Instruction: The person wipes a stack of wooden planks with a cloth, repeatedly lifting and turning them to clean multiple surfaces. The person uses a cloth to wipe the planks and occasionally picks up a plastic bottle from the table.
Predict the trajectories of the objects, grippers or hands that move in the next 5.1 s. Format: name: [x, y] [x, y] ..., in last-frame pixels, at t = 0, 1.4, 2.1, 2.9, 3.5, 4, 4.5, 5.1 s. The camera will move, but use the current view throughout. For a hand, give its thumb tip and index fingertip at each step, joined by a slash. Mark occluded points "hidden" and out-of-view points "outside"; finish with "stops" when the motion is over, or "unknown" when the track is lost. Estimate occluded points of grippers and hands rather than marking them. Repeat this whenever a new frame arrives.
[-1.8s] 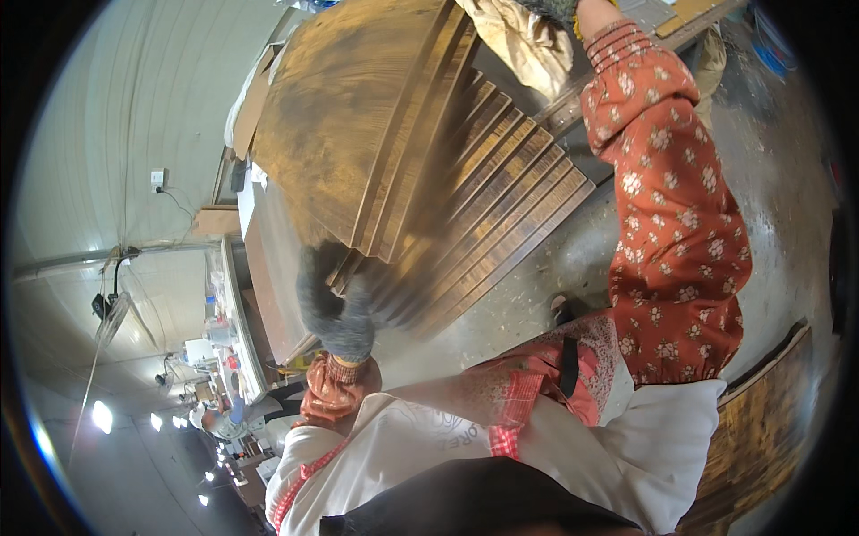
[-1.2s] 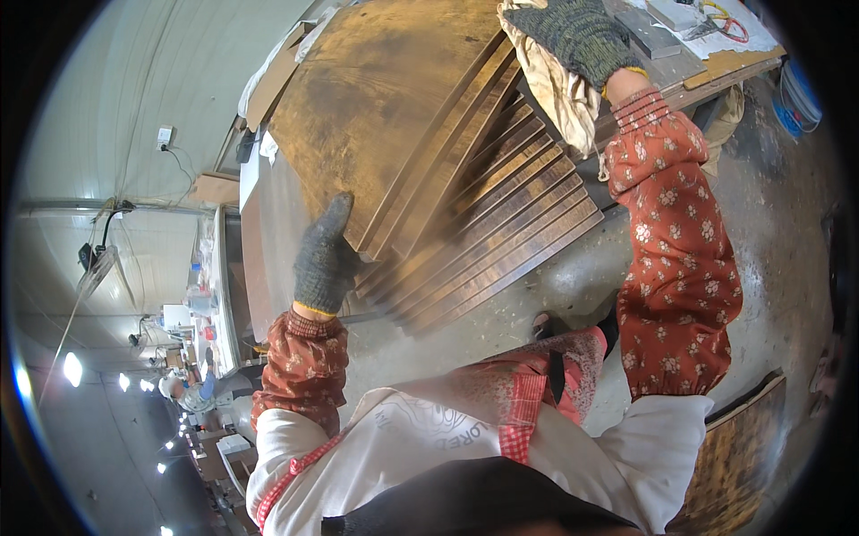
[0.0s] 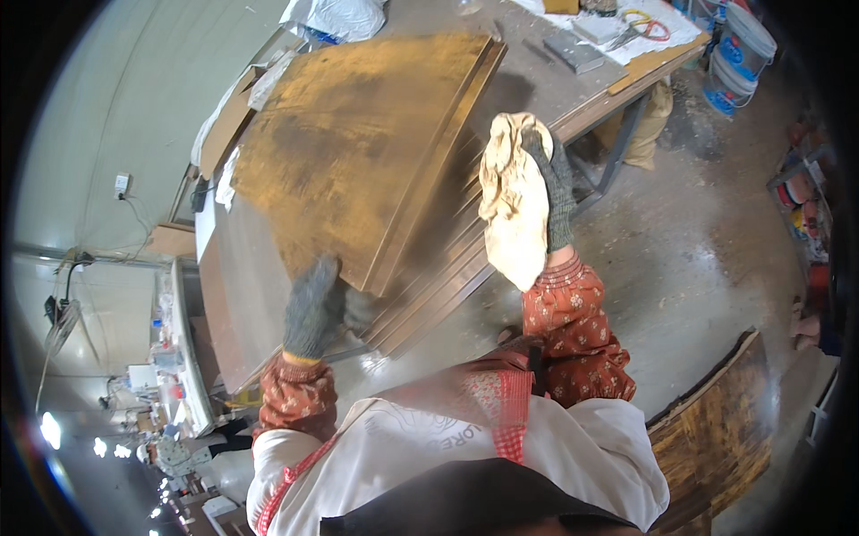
cream wiping cloth: [514, 194] [579, 18] outside [637, 42] [637, 109] outside [469, 2] [471, 64]
clear plastic bottle with colorful label: hidden outside outside [548, 7] outside [539, 9] [499, 38] [486, 10]
left hand: [344, 277]/[357, 277] [584, 137]/[567, 109] [563, 131]/[543, 133] outside outside [584, 50]/[539, 17] [280, 266]/[260, 257] [367, 263]/[349, 218]
right hand: [519, 149]/[499, 135] outside outside [618, 1]/outside [609, 103]/[590, 100] outside [480, 0]/outside [458, 79]/[450, 37]

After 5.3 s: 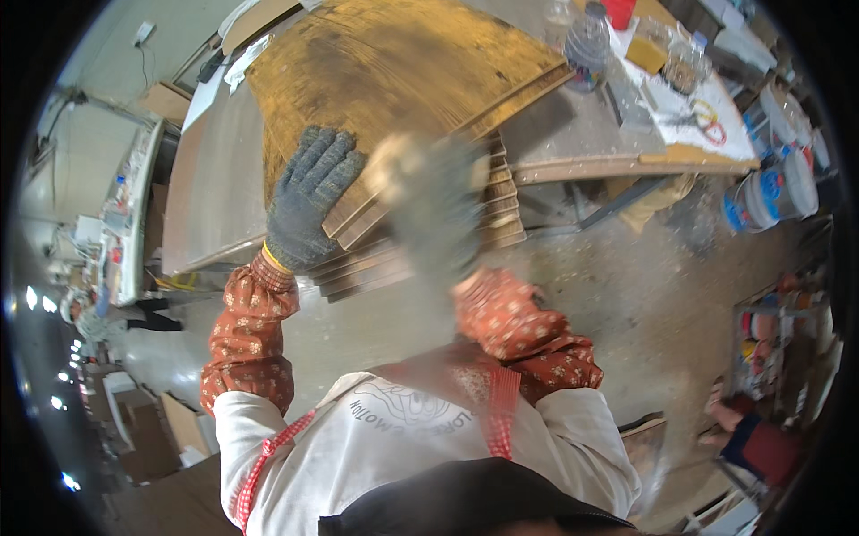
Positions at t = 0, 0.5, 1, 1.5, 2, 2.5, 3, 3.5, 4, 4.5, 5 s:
cream wiping cloth: [392, 163] [431, 169] [365, 225] [547, 124] [538, 70] [504, 100] [426, 148] [406, 205] [498, 93] [495, 87] [539, 139]
yellow-brown wooden plank: [389, 80] [378, 76] [371, 81] [376, 83] [397, 82] [384, 92] [395, 69] [385, 74] [374, 86] [372, 79] [389, 89]
left hand: [362, 213]/[360, 156] [352, 210]/[349, 155] [356, 222]/[351, 155] [337, 201]/[369, 163] [338, 222]/[383, 198] [371, 223]/[388, 181] [351, 223]/[378, 178] [351, 221]/[372, 174] [351, 212]/[373, 174] [347, 216]/[371, 176] [368, 264]/[378, 175]
right hand: [397, 198]/[398, 158] [409, 193]/[443, 153] [364, 247]/[381, 208] [544, 43]/[572, 19] [541, 58]/[544, 40] [490, 137]/[524, 105] [434, 167]/[467, 128] [417, 191]/[454, 154] [482, 122]/[510, 91] [482, 119]/[504, 91] [589, 86]/[618, 70]

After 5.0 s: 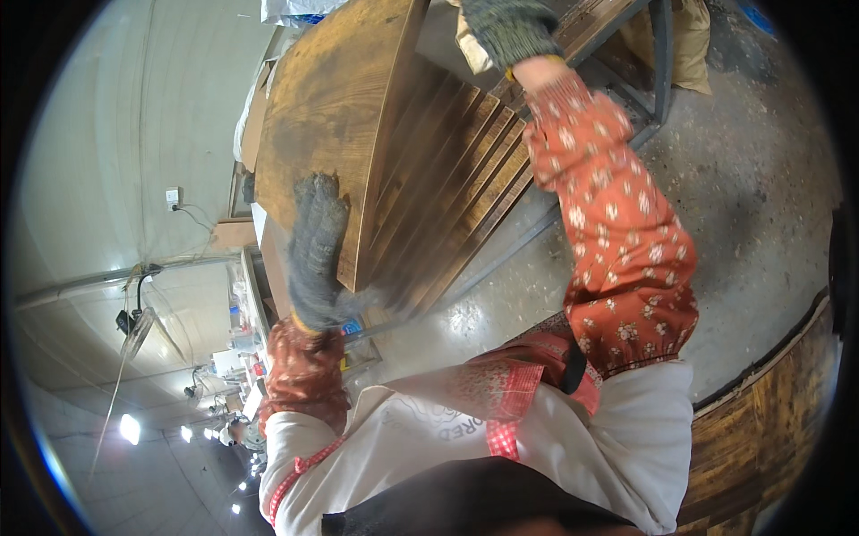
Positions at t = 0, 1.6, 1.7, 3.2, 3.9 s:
cream wiping cloth: [471, 44] [486, 97] [417, 17] [357, 153] [368, 163]
left hand: [384, 285]/[340, 197] [341, 246]/[330, 187] [344, 253]/[329, 187] [352, 231]/[336, 183] [362, 229]/[336, 181]
right hand: outside outside [427, 21]/outside [383, 190]/[374, 160] [370, 180]/[369, 143]

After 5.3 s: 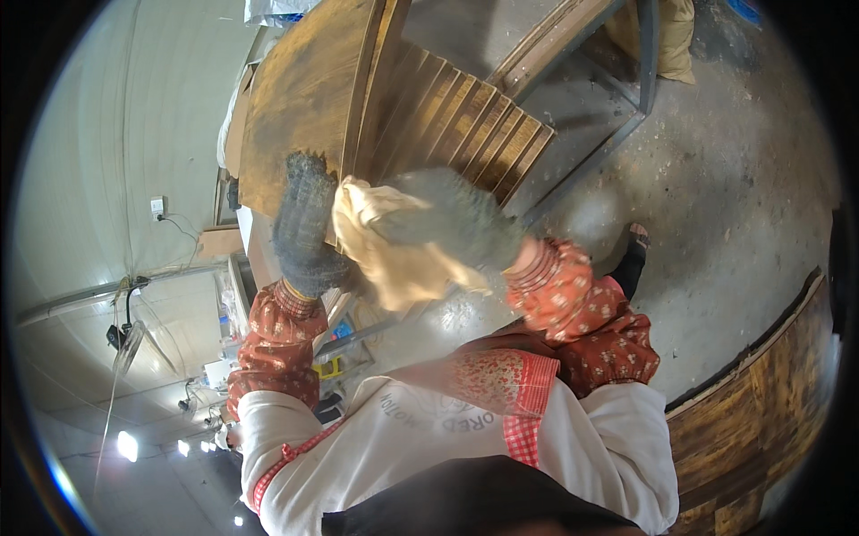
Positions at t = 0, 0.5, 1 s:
cream wiping cloth: [389, 244] [516, 128] outside
yellow-brown wooden plank: [303, 107] [308, 89] [308, 89]
left hand: [346, 217]/[325, 174] [340, 193]/[333, 117] [337, 70]/[331, 48]
right hand: [393, 240]/[366, 208] [526, 132]/[509, 114] outside

